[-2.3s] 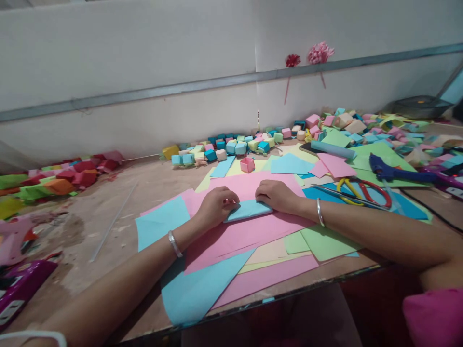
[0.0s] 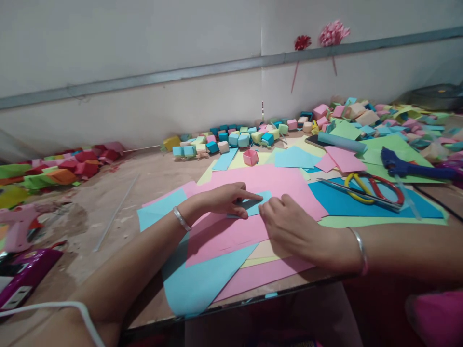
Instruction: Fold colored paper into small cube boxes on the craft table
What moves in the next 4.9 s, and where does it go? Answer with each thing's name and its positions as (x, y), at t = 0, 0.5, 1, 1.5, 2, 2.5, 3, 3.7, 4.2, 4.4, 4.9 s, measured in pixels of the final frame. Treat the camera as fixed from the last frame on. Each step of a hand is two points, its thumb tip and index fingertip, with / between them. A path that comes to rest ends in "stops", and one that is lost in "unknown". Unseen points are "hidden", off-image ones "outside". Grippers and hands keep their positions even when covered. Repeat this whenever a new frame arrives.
small light blue origami paper: (250, 205) (250, 205) (248, 206) (250, 205) (251, 200) (251, 179) (252, 180) (253, 180) (249, 201) (243, 199) (231, 195)
left hand: (250, 219)/(264, 201) (239, 224)/(257, 199) (239, 224)/(257, 198) (227, 217)/(253, 192) (241, 207)/(246, 191) (245, 179)/(242, 184) (240, 174)/(239, 178) (236, 174)/(237, 180) (253, 184)/(254, 188) (248, 180)/(248, 186) (238, 169)/(234, 177)
right hand: (274, 224)/(274, 226) (275, 226)/(277, 232) (260, 223)/(259, 225) (279, 226)/(282, 232) (268, 214)/(264, 214) (266, 172)/(271, 180) (267, 173)/(277, 179) (272, 168)/(273, 173) (260, 186)/(261, 189) (259, 186)/(268, 195) (259, 184)/(261, 191)

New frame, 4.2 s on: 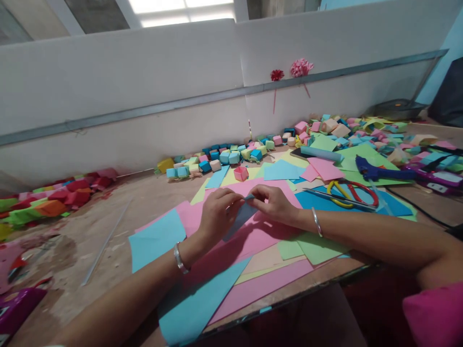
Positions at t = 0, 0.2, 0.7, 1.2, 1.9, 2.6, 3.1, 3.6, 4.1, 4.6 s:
small light blue origami paper: (240, 216) (235, 215) (224, 212) (234, 220) (237, 223) (243, 240) (229, 212) (233, 208) (238, 194) (236, 192)
left hand: (242, 200)/(245, 203) (238, 196)/(239, 202) (228, 187)/(226, 194) (239, 194)/(236, 202) (239, 194)/(235, 203) (249, 203)/(246, 205) (226, 186)/(221, 191) (226, 185)/(222, 190) (243, 199)/(234, 199) (242, 197)/(235, 196)
right hand: (249, 200)/(251, 204) (249, 201)/(258, 208) (249, 199)/(252, 206) (246, 202)/(249, 209) (246, 203)/(255, 210) (243, 216)/(256, 220) (247, 225)/(252, 233) (247, 202)/(245, 206) (251, 199)/(255, 205) (249, 205)/(254, 206)

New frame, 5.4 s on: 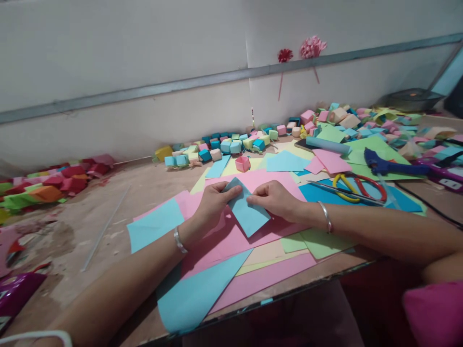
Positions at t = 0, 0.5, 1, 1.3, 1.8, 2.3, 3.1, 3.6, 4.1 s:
small light blue origami paper: (245, 208) (224, 185) (237, 192) (240, 180) (228, 186) (239, 190) (234, 196) stops
left hand: (246, 190)/(239, 196) (220, 173)/(216, 174) (231, 176)/(231, 178) (234, 186)/(239, 176) (242, 190)/(244, 185) (241, 200)/(239, 185) (229, 225)/(239, 224) unknown
right hand: (248, 200)/(266, 206) (252, 189)/(255, 199) (254, 192)/(253, 195) (254, 184)/(256, 190) (254, 194)/(248, 194) (251, 210)/(256, 218) (250, 214)/(251, 217) (247, 203)/(257, 207) (250, 205)/(261, 211)

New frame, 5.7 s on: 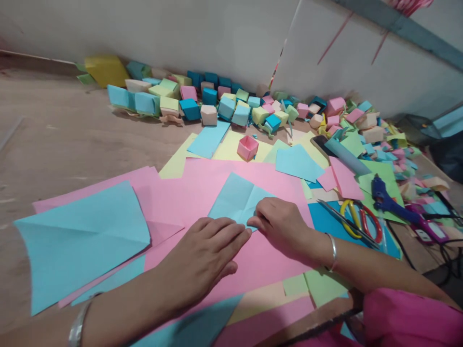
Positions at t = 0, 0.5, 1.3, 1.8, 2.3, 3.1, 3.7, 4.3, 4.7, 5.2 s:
small light blue origami paper: (240, 203) (239, 205) (242, 209) (231, 196) (230, 201) stops
left hand: (237, 257)/(253, 238) (235, 257)/(249, 239) (230, 257)/(245, 244) (211, 229)/(210, 226) (217, 243)/(227, 235) (213, 253)/(228, 238) (219, 249)/(233, 233) (221, 247)/(230, 238) (230, 250)/(236, 235) (230, 251)/(233, 236)
right hand: (249, 219)/(261, 222) (245, 229)/(261, 220) (270, 210)/(262, 189) (271, 209)/(259, 210) (245, 220)/(246, 224) (247, 212)/(246, 212) (256, 211)/(251, 218) (255, 210)/(250, 218) (256, 216)/(250, 220) (241, 221)/(252, 209)

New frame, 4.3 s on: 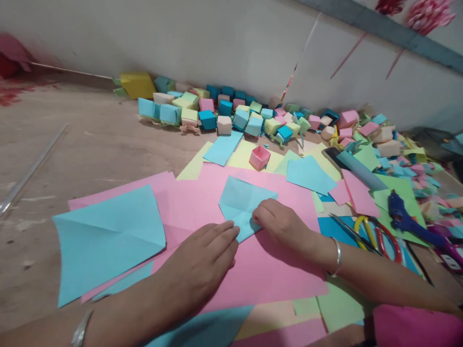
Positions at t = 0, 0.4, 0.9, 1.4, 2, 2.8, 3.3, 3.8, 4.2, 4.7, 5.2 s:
small light blue origami paper: (245, 206) (245, 206) (244, 208) (247, 206) (252, 212) (245, 215) (246, 217) (244, 216) (244, 214) stops
left hand: (232, 255)/(241, 247) (240, 259)/(246, 243) (239, 260)/(243, 244) (240, 260)/(244, 244) (228, 242)/(231, 237) (234, 260)/(237, 244) (235, 261)/(241, 246) (229, 259)/(237, 253) (229, 258)/(241, 247) (230, 258)/(238, 250) (240, 264)/(243, 249)
right hand: (266, 219)/(260, 227) (267, 225)/(260, 229) (251, 230)/(262, 218) (274, 221)/(271, 225) (280, 214)/(253, 206) (257, 234)/(264, 234) (256, 223)/(266, 229) (254, 221)/(264, 228) (255, 217)/(263, 225) (252, 216)/(261, 222) (252, 216)/(260, 221)

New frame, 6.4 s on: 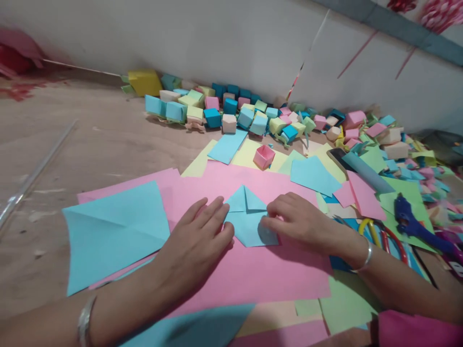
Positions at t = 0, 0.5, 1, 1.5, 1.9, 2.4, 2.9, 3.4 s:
left hand: (226, 233)/(226, 234) (230, 237)/(236, 233) (241, 247)/(229, 241) (227, 242)/(233, 239) (224, 252)/(234, 248) (227, 257)/(235, 254) (233, 252)/(237, 256) (227, 261)/(239, 252)
right hand: (274, 221)/(267, 226) (266, 250)/(263, 248) (267, 246)/(263, 246) (266, 239)/(268, 245) (260, 222)/(264, 226) (259, 218)/(264, 226) stops

